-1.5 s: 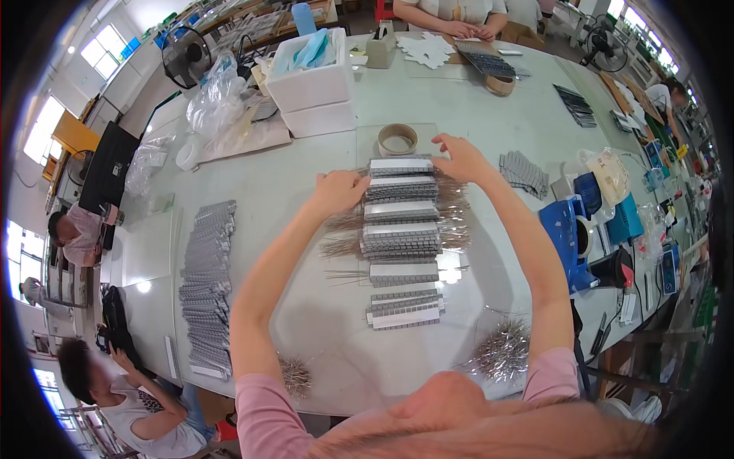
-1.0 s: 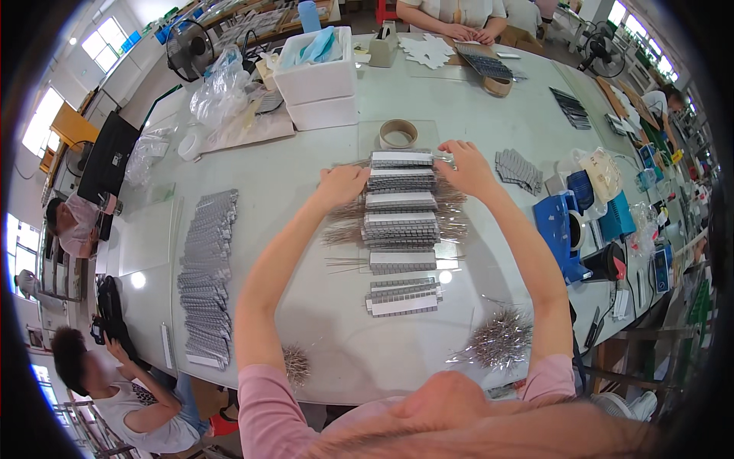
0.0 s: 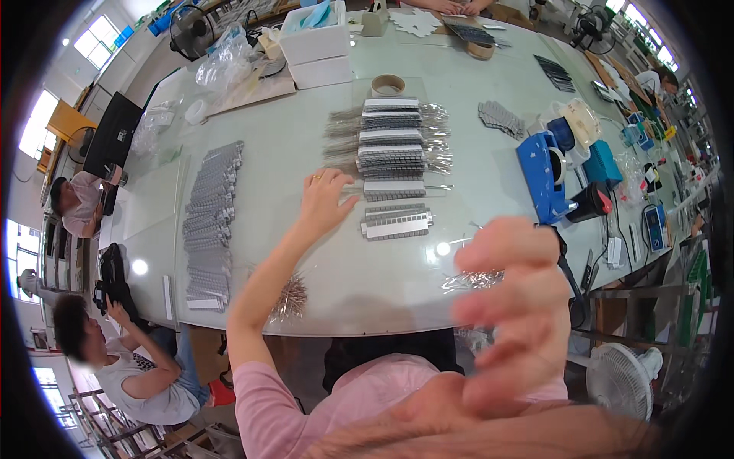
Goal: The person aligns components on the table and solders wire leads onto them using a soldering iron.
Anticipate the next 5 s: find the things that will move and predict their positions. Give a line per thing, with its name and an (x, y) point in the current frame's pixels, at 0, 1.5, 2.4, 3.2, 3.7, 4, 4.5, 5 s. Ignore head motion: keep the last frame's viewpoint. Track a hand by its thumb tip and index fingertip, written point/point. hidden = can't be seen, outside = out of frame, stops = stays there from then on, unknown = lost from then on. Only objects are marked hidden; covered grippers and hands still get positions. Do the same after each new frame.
blue soldering iron: hidden (557, 263) (572, 279) (494, 327) (443, 313) (466, 322) (466, 338) (463, 334)
white and grey component strip: (398, 228) (398, 228) (392, 251) (390, 301) stops
left hand: (355, 198)/(351, 182) (381, 230)/(377, 211) (395, 265)/(396, 239) (396, 342)/(395, 314) (394, 330)/(397, 303) stops
right hand: (476, 353)/(480, 349) (430, 208)/(439, 195) (562, 261)/(577, 259) (487, 321)/(490, 310) (430, 320)/(432, 314) (459, 329)/(466, 322) (460, 337)/(467, 334) (456, 336)/(462, 332)

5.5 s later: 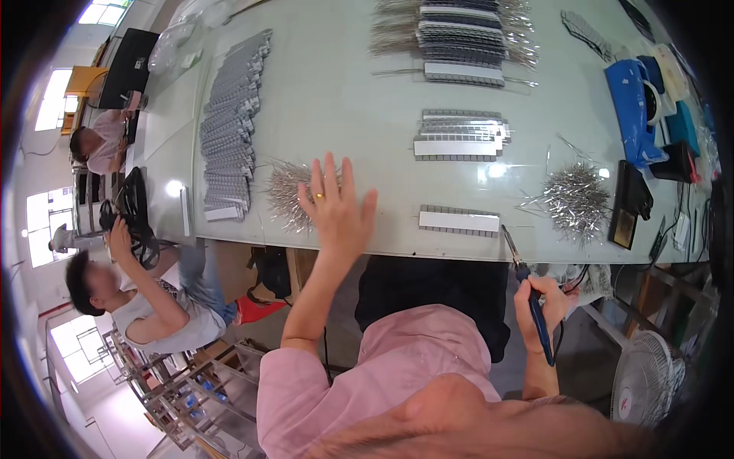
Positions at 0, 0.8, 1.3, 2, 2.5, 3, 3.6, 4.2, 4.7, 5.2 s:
blue soldering iron: (528, 287) (464, 273) (449, 262) (457, 257) (536, 262) (550, 264) (538, 227) (552, 246) (545, 264) (552, 256)
white and grey component strip: (455, 148) (455, 148) (455, 148) (455, 148) (455, 148) (458, 171) (451, 197) stops
left hand: (372, 191)/(346, 159) (407, 251)/(399, 214) (411, 250)/(404, 213) (394, 254)/(380, 218) (463, 264)/(466, 221) (460, 214)/(456, 170) (453, 241)/(460, 201) stops
right hand: (522, 281)/(531, 281) (473, 274)/(480, 267) (458, 263)/(465, 257) (462, 258)/(469, 252) (542, 260)/(546, 254) (542, 257)/(548, 254) (510, 228)/(528, 219) (535, 247)/(545, 239) (526, 258)/(534, 255) (540, 248)/(541, 246)

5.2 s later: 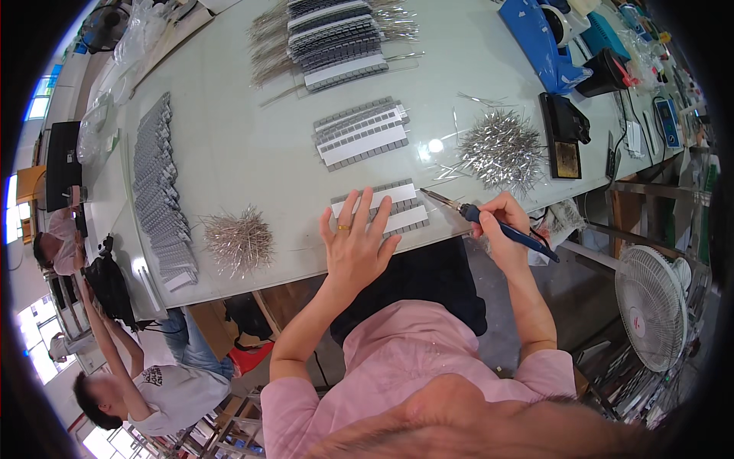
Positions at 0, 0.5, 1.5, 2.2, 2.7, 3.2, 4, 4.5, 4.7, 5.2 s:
blue soldering iron: (486, 221) (471, 239) (466, 234) (404, 244) (395, 241) (398, 231) (511, 215) (512, 216) (504, 210) (483, 204)
white and grey component strip: (389, 220) (389, 220) (389, 220) (389, 220) (389, 220) (389, 220) (395, 246) (381, 208) (383, 234) (388, 236)
white and grey component strip: (373, 198) (373, 199) (377, 198) (377, 198) (377, 198) (377, 198) (377, 198) (380, 211) (383, 238) hidden
white and grey component strip: (366, 146) (366, 146) (366, 146) (366, 146) (366, 146) (366, 146) (366, 146) (366, 146) (366, 146) (372, 183)
right hand: (480, 214)/(481, 211) (463, 235)/(470, 228) (459, 233)/(464, 222) (400, 245)/(402, 235) (386, 240)/(388, 230) (388, 230)/(391, 221) (513, 207)/(514, 200) (515, 209)/(517, 202) (503, 206)/(506, 200) (475, 210)/(483, 195)

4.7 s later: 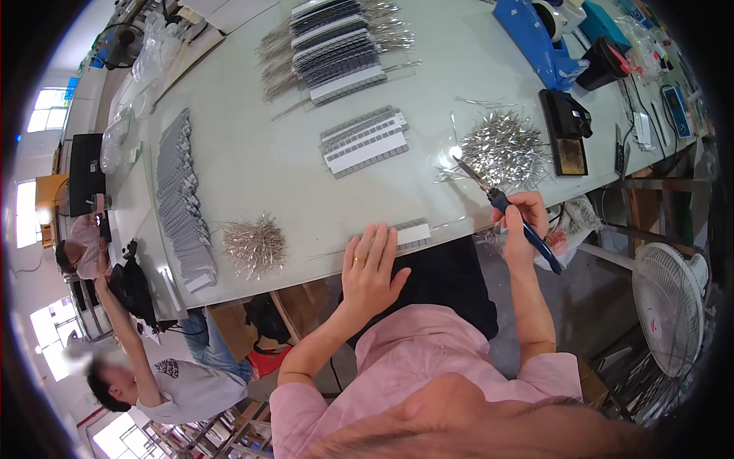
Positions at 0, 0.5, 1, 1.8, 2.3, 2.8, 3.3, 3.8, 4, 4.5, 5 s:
blue soldering iron: (508, 211) (486, 205) (454, 206) (486, 233) (504, 225) (505, 222) (486, 226) (408, 240) (404, 239) stops
white and grey component strip: (368, 153) (377, 188) (383, 203) stops
left hand: (405, 266)/(394, 230) (387, 234)/(373, 195) (398, 244)/(396, 206) (400, 240)/(401, 206) (316, 238)/(291, 215) (329, 239)/(302, 214) (360, 246)/(336, 215) (364, 247)/(339, 216) unknown
right hand: (506, 207)/(509, 201) (478, 211)/(486, 197) (447, 216)/(451, 201) (477, 233)/(482, 223) (501, 223)/(500, 218) (499, 217)/(500, 215) (484, 223)/(485, 219) (400, 241)/(402, 230) (400, 239)/(398, 230) (397, 239)/(395, 230) (393, 242)/(394, 232)

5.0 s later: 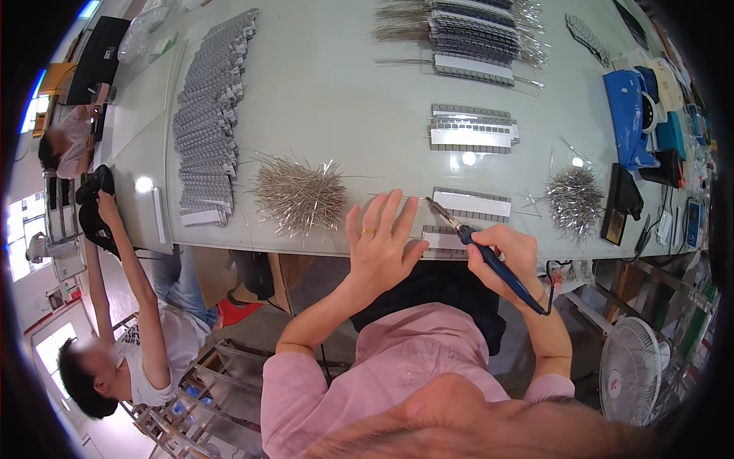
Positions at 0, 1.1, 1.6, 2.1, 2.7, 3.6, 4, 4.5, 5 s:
blue soldering iron: (479, 248) (569, 249) (565, 252) (555, 248) (532, 222) (551, 260) (543, 262) (541, 254) (533, 248)
white and grey component strip: (461, 241) (473, 213) (465, 225) (462, 239) stops
white and grey component strip: (471, 204) (471, 204) (464, 230) hidden hidden hidden hidden hidden hidden
white and grey component strip: (470, 138) (470, 138) (470, 138) (470, 137) (468, 197) stops
left hand: (420, 242)/(412, 201) (450, 222)/(471, 203) (447, 235)/(466, 217) (460, 177)/(465, 140) (455, 237)/(464, 201) (458, 232)/(465, 198) (458, 233)/(467, 200) (444, 234)/(451, 196) (404, 234)/(395, 200)
right hand: (470, 246)/(480, 238) (570, 245)/(572, 238) (566, 249)/(568, 242) (556, 244)/(559, 237) (521, 224)/(538, 213) (549, 256)/(556, 249) (537, 256)/(542, 250) (537, 246)/(540, 241) (529, 244)/(532, 238)

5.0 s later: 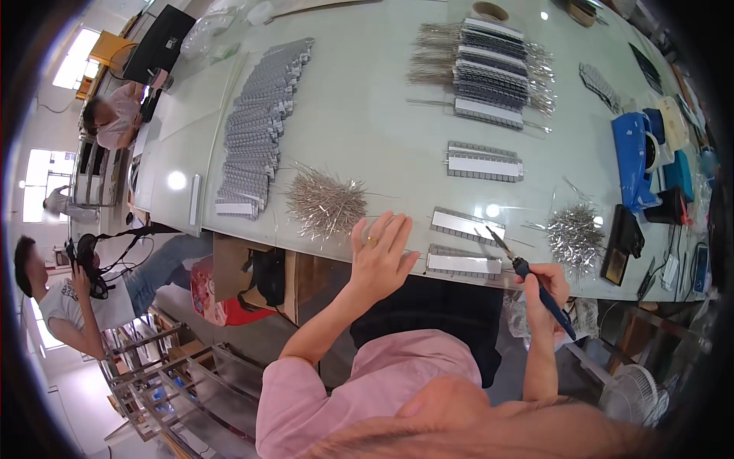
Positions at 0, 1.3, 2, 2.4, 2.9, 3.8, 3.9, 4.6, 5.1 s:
blue soldering iron: (531, 279) (479, 261) (491, 251) (555, 273) (569, 288) (562, 279) (560, 274) (527, 245) (546, 281)
white and grey component strip: (463, 264) (463, 264) (464, 265) (460, 275) (472, 218) (461, 253) stops
white and grey component strip: (484, 168) (484, 168) (484, 168) (484, 168) (484, 168) (483, 166) (486, 167) (470, 212) hidden
left hand: (413, 253)/(409, 221) (426, 255)/(424, 217) (458, 297)/(464, 268) (449, 285)/(466, 269) (461, 217)/(479, 204) (474, 180)/(484, 155) (475, 180)/(486, 157) (467, 254)/(478, 220) unknown
right hand: (527, 274)/(531, 268) (473, 258)/(477, 249) (482, 247)/(484, 239) (556, 266)/(559, 261) (570, 284)/(574, 278) (563, 274)/(567, 269) (560, 273)/(564, 265) (515, 249)/(531, 240) (539, 279)/(550, 272)

